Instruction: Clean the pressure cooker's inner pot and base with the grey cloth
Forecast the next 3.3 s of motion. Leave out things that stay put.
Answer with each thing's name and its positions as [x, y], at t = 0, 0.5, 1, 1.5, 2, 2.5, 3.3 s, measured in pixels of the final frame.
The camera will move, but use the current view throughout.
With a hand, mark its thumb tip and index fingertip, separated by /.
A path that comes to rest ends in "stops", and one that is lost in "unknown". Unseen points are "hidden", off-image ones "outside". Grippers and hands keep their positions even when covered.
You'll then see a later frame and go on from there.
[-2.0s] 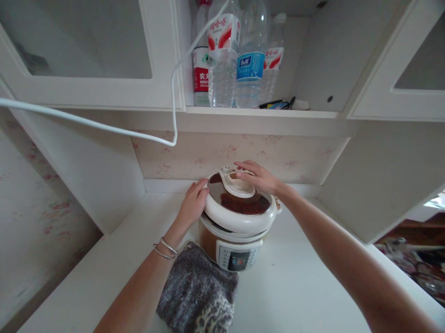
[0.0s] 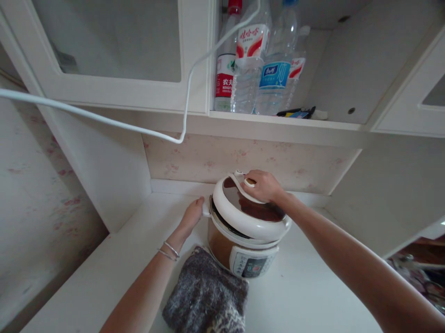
white and brown pressure cooker lid: [250, 205] [262, 188] [285, 187] [251, 208] [251, 208] [249, 206] [248, 205]
right hand: [243, 182]/[245, 182] [258, 164]/[258, 168] [279, 161]/[280, 163] [243, 187]/[244, 186] stops

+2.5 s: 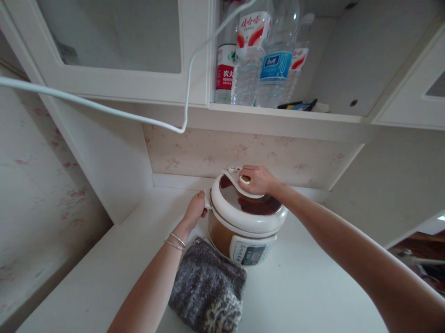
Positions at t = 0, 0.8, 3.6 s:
white and brown pressure cooker lid: [249, 200] [248, 199] [332, 194]
gold and white pressure cooker base: [241, 239] [241, 239] [328, 218]
grey patterned cloth: [208, 288] [208, 288] [328, 294]
left hand: [204, 190]/[207, 199] [204, 190]/[208, 200] [284, 186]/[283, 189]
right hand: [241, 180]/[243, 181] [240, 180]/[241, 179] outside/[339, 307]

